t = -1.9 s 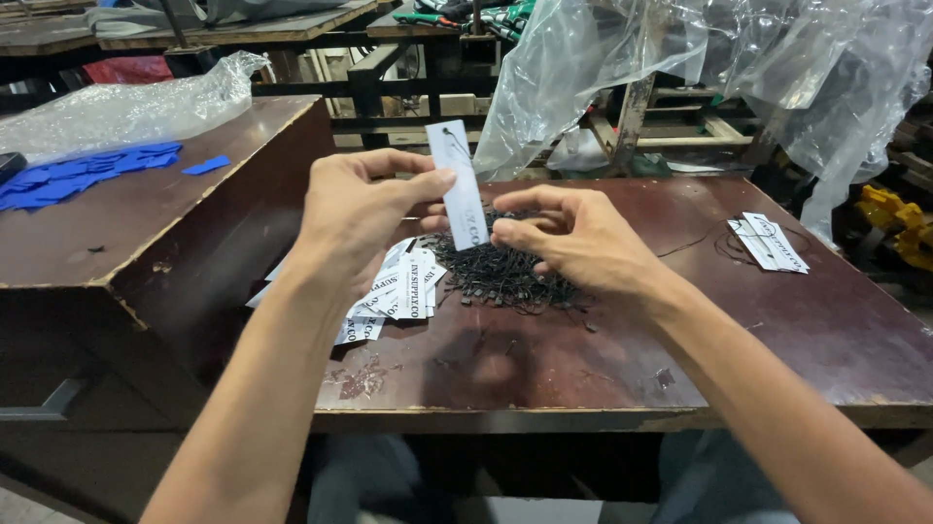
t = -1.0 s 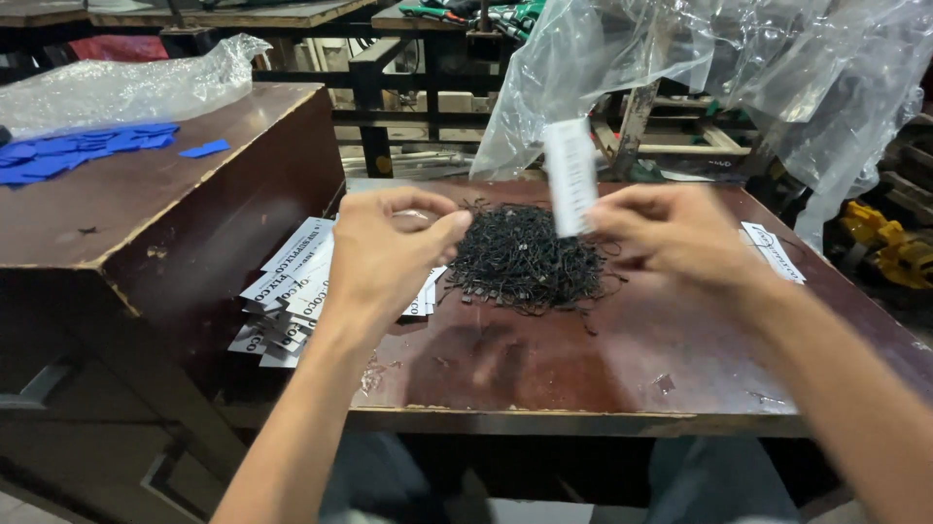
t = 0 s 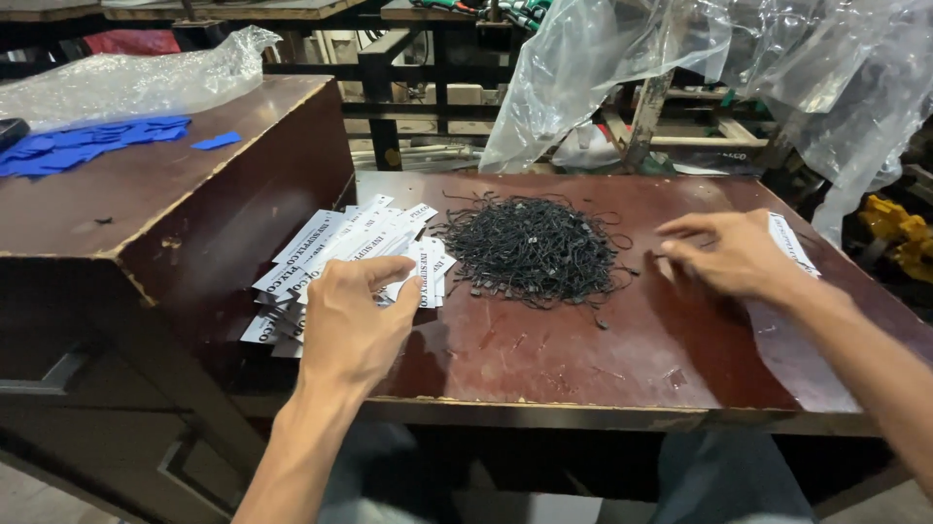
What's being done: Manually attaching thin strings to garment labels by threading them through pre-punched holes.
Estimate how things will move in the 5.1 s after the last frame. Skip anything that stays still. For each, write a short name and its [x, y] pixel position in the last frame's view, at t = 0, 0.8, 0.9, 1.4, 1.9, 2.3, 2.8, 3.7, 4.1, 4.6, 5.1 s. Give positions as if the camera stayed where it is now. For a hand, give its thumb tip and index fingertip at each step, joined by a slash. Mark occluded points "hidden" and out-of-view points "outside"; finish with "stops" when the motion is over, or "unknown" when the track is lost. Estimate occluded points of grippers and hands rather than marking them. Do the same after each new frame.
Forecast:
thin black string: hidden hidden hidden hidden hidden hidden hidden hidden hidden [530, 230] [543, 202]
thin black string: [671, 255] [728, 241] hidden hidden hidden hidden hidden hidden hidden hidden hidden
left hand: [417, 281]/[413, 261] [381, 255]/[382, 243] [387, 257]/[375, 239] [396, 270]/[397, 272] [393, 277]/[395, 285] [392, 277]/[393, 285] [391, 278]/[393, 287] [397, 276]/[390, 287] [391, 278]/[393, 289] [389, 274]/[393, 286] [429, 254]/[427, 248]
right hand: [663, 247]/[655, 238] [715, 245]/[727, 257] [683, 250]/[693, 261] [562, 215]/[562, 212] [536, 229]/[537, 221] [543, 224]/[539, 217] [562, 189]/[555, 182] [559, 121]/[561, 131] [531, 240]/[524, 228] [527, 227]/[523, 219] [535, 161]/[539, 165]

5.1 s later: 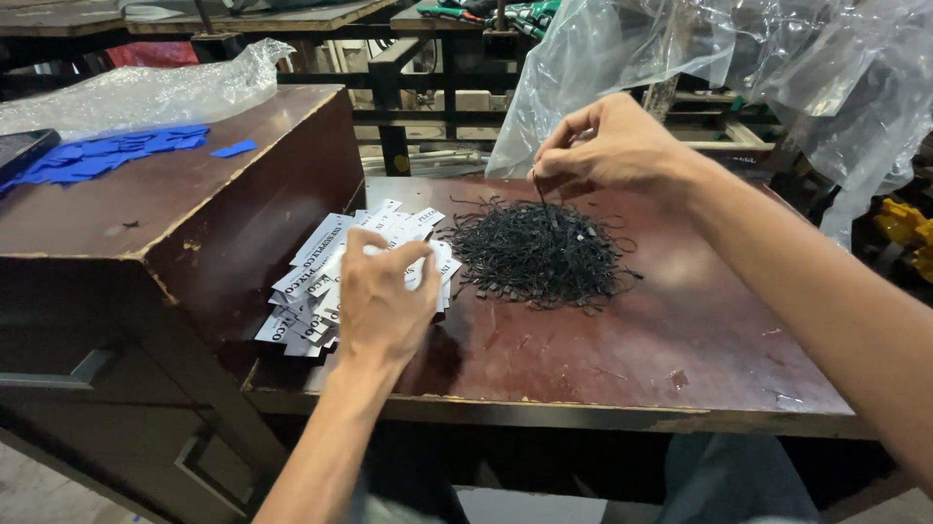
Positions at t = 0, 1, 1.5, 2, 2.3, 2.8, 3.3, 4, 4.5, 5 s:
white printed garment label: hidden hidden hidden hidden hidden hidden hidden [394, 209] [446, 237] [475, 287]
thin black string: [544, 207] [532, 196] [520, 220] [505, 259] [504, 265] [512, 265] [516, 263] [514, 259] [510, 254] [505, 259]
left hand: [433, 258]/[431, 252] [501, 250]/[498, 233] [450, 240]/[448, 226] [510, 252]/[491, 243] [480, 242]/[461, 235] [380, 258]/[376, 248] [370, 239]/[374, 241] [390, 248]/[405, 252] [429, 250]/[440, 249] [484, 265]/[481, 248]
right hand: [536, 167]/[539, 171] [571, 146]/[570, 138] [585, 201]/[584, 188] [516, 269]/[494, 245] [514, 263]/[500, 251] [520, 262]/[507, 249] [525, 256]/[510, 247] [519, 258]/[509, 249] [513, 249]/[507, 244] [515, 251]/[510, 242]

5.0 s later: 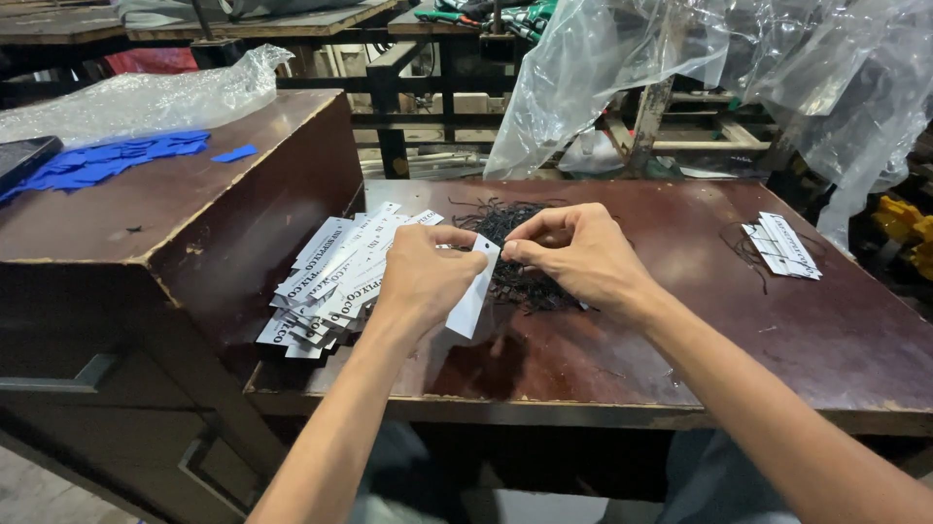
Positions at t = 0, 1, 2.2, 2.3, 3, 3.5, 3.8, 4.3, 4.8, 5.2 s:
white printed garment label: [474, 287] [487, 286] [516, 296] [512, 297] [518, 298] [533, 284] [515, 252] [490, 234] [479, 228] [476, 225]
thin black string: [503, 259] [504, 255] [506, 254] [505, 254] [501, 253] [501, 242] [502, 219] [504, 207] [508, 214] [510, 230]
left hand: [483, 266]/[479, 249] [498, 261]/[492, 242] [501, 256]/[503, 250] [502, 255]/[504, 251] [492, 251]/[496, 242] [507, 255]/[495, 238] [482, 243]/[477, 231] [452, 228]/[448, 219] [444, 226]/[438, 214] [438, 223]/[434, 213]
right hand: [513, 251]/[508, 242] [512, 252]/[504, 243] [505, 252]/[497, 248] [505, 256]/[499, 249] [503, 255]/[494, 238] [508, 239]/[501, 229] [528, 209]/[526, 201] [558, 196]/[558, 187] [582, 213]/[583, 204] [587, 242]/[587, 235]

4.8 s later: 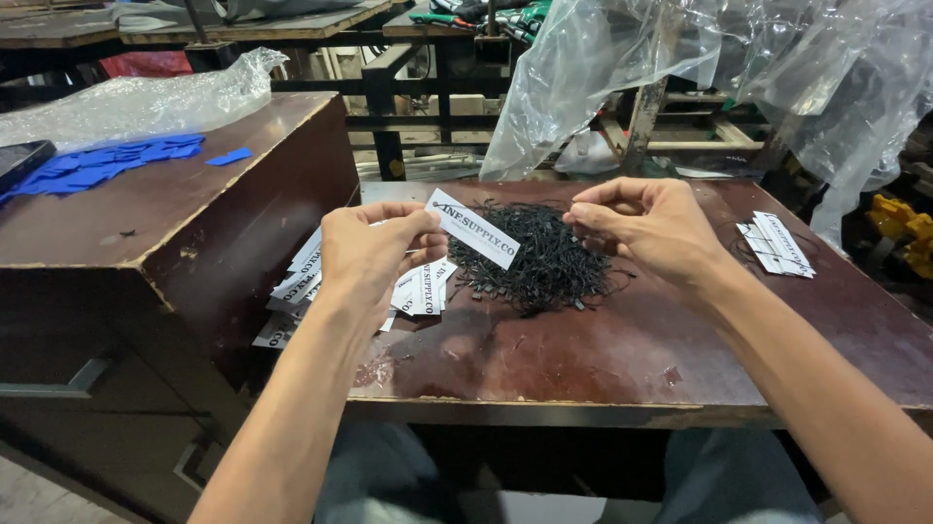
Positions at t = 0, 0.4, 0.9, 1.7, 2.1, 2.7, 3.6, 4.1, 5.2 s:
white printed garment label: [474, 229] [471, 226] [523, 246] [772, 202] [789, 236] [785, 238] [777, 241] stops
thin black string: [503, 215] [506, 231] [517, 250] [772, 208] [785, 241] hidden hidden hidden hidden
left hand: [440, 227]/[434, 216] [433, 225]/[429, 215] [482, 232]/[479, 226] [439, 287]/[446, 289] [444, 294]/[444, 291] [415, 276]/[419, 281] [441, 289]/[446, 287] [511, 264]/[513, 249] [486, 248]/[493, 247]
right hand: [577, 214]/[578, 205] [582, 242]/[583, 235] [557, 261]/[550, 259] [788, 232]/[796, 227] [805, 253]/[819, 254] [692, 241]/[695, 239] [530, 246]/[530, 238] [528, 231]/[526, 214] [542, 235]/[537, 231]

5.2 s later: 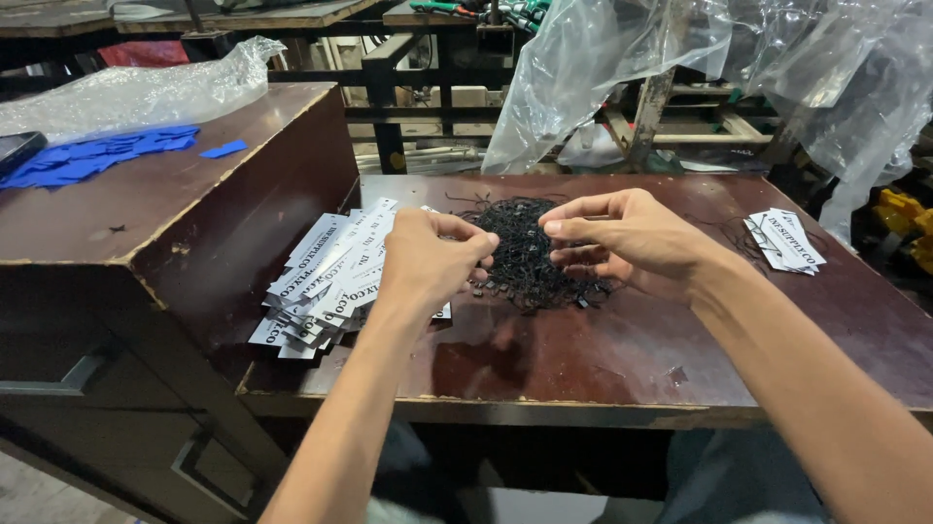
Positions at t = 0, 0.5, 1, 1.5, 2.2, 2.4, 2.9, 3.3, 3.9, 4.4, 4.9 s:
white printed garment label: hidden hidden hidden hidden hidden [408, 242] [461, 249] [485, 268] [498, 290] stops
thin black string: [520, 233] [508, 252] [567, 253] [565, 273] [570, 273] [561, 272] [541, 253] [533, 266] [521, 263] stops
left hand: [488, 245]/[495, 243] [440, 244]/[445, 240] [414, 259]/[411, 239] [409, 268]/[390, 247] [405, 259]/[408, 255] [413, 251]/[417, 251] [448, 244]/[464, 247] [483, 260]/[490, 255] [505, 284]/[522, 257] [522, 267]/[528, 253] [531, 273]/[525, 256]
right hand: [546, 231]/[541, 227] [569, 267]/[563, 258] [571, 250]/[565, 250] [573, 283]/[550, 257] [566, 281]/[543, 254] [562, 284]/[545, 252] [552, 251]/[547, 253] [539, 269]/[537, 259] [522, 260]/[514, 261] [519, 269]/[519, 271] [523, 271]/[521, 276]

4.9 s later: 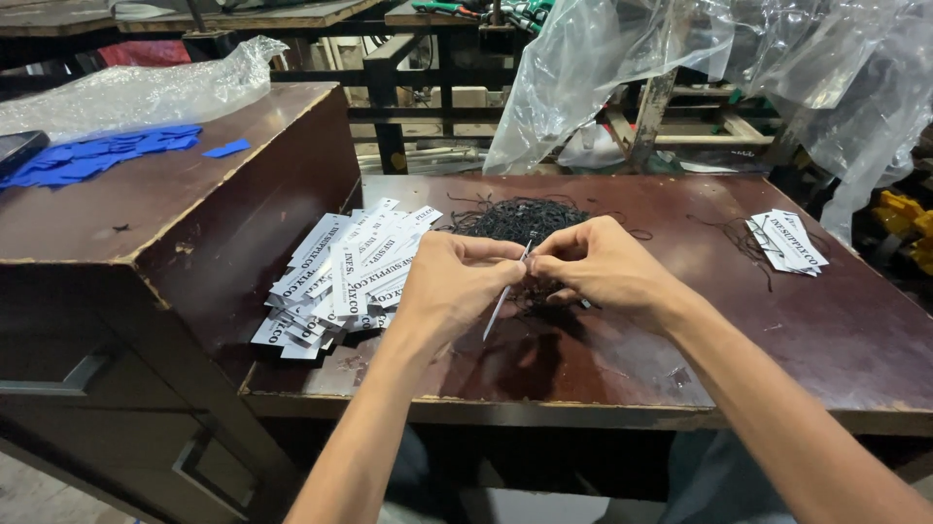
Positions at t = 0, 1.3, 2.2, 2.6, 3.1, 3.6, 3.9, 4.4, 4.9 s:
white printed garment label: [506, 291] [510, 313] [510, 265] [505, 244] [530, 245] [557, 231] [584, 214] [666, 184] [825, 226]
thin black string: [528, 268] [529, 271] [509, 253] [502, 247] [526, 250] [554, 236] [581, 218] [666, 189] [822, 230]
left hand: [534, 273]/[528, 256] [518, 280]/[520, 271] [491, 231]/[488, 226] [473, 216]/[469, 217] [435, 230]/[432, 227] [398, 240]/[397, 236] [396, 257]/[395, 257] [486, 295]/[481, 304] [463, 299]/[469, 302]
right hand: [526, 271]/[524, 276] [528, 279]/[515, 286] [525, 279]/[526, 264] [524, 287]/[527, 267] [572, 263]/[570, 245] [596, 252]/[597, 235] [608, 240]/[613, 224] [691, 222]/[689, 213] [847, 261]/[848, 246]

